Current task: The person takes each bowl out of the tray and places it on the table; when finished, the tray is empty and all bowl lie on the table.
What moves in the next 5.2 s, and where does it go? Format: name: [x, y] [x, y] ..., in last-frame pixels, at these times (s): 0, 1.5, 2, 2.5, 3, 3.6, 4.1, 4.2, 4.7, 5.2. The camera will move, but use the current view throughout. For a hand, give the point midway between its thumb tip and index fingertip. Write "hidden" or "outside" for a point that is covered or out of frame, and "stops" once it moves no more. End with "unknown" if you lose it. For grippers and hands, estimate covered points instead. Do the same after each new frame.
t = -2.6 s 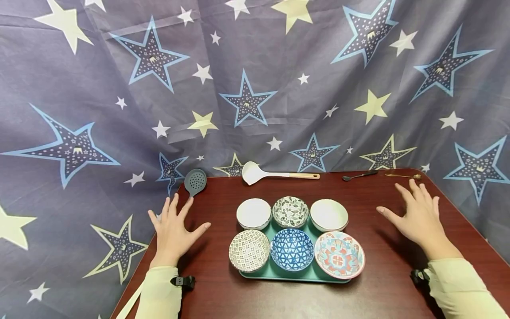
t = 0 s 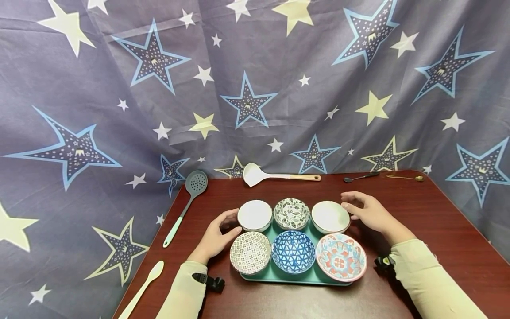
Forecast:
cream bowl: [330, 218] [330, 218] [330, 218] [331, 216] [335, 210] [355, 212] [363, 217] stops
right hand: [335, 200] [330, 204] [331, 205] [332, 203] [339, 198] [358, 201] [366, 206] stops

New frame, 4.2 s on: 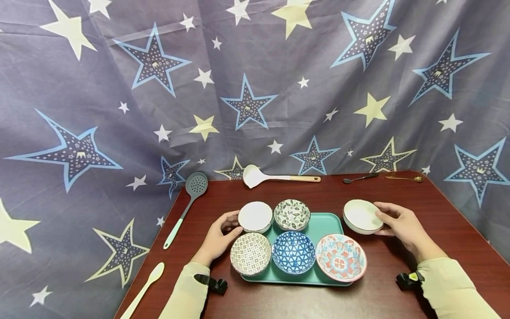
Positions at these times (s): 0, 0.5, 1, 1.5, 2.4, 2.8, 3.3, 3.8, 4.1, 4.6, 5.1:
right hand: [366, 207] [368, 207] [366, 207] [366, 207] [371, 201] [368, 194] [346, 187] [323, 181] [312, 182] [300, 191] [295, 197]

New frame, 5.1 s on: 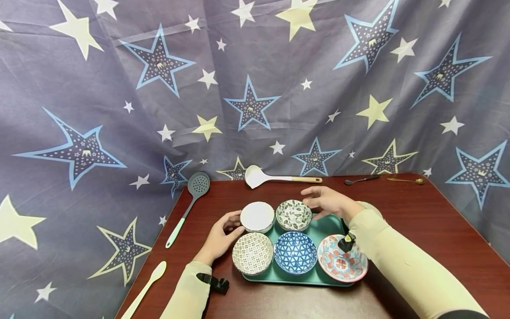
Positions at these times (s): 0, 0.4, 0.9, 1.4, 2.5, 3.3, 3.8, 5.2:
green leaf-patterned bowl: [293, 215] [293, 215] [294, 216] [294, 216] [295, 213] [303, 201] [314, 198] [372, 199]
right hand: [297, 197] [295, 201] [295, 202] [295, 203] [297, 201] [307, 190] [318, 187] [379, 194]

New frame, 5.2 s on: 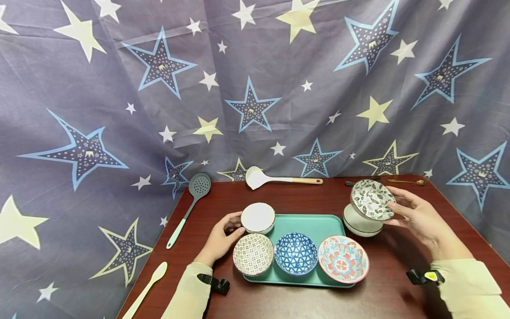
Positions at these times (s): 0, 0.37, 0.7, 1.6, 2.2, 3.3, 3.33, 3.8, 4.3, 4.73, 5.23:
green leaf-patterned bowl: [372, 200] [386, 202] [396, 204] [408, 211] [407, 216] [405, 221] stops
right hand: [379, 195] [393, 198] [405, 201] [418, 208] [417, 213] [415, 215] stops

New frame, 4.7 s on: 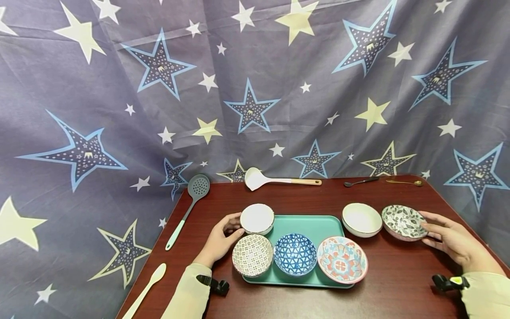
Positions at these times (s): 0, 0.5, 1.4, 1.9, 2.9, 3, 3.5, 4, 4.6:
left hand: [238, 221] [238, 221] [232, 224] [230, 230] [234, 247] [234, 249] [236, 252] stops

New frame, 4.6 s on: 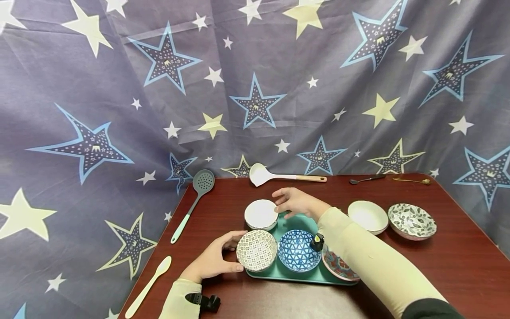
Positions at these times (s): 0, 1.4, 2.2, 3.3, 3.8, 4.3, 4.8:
white bowl: [261, 215] [263, 213] [276, 202] [310, 196] [331, 195] [357, 192] [393, 193]
right hand: [268, 202] [268, 205] [282, 194] [318, 190] [336, 191] [363, 189] [402, 194]

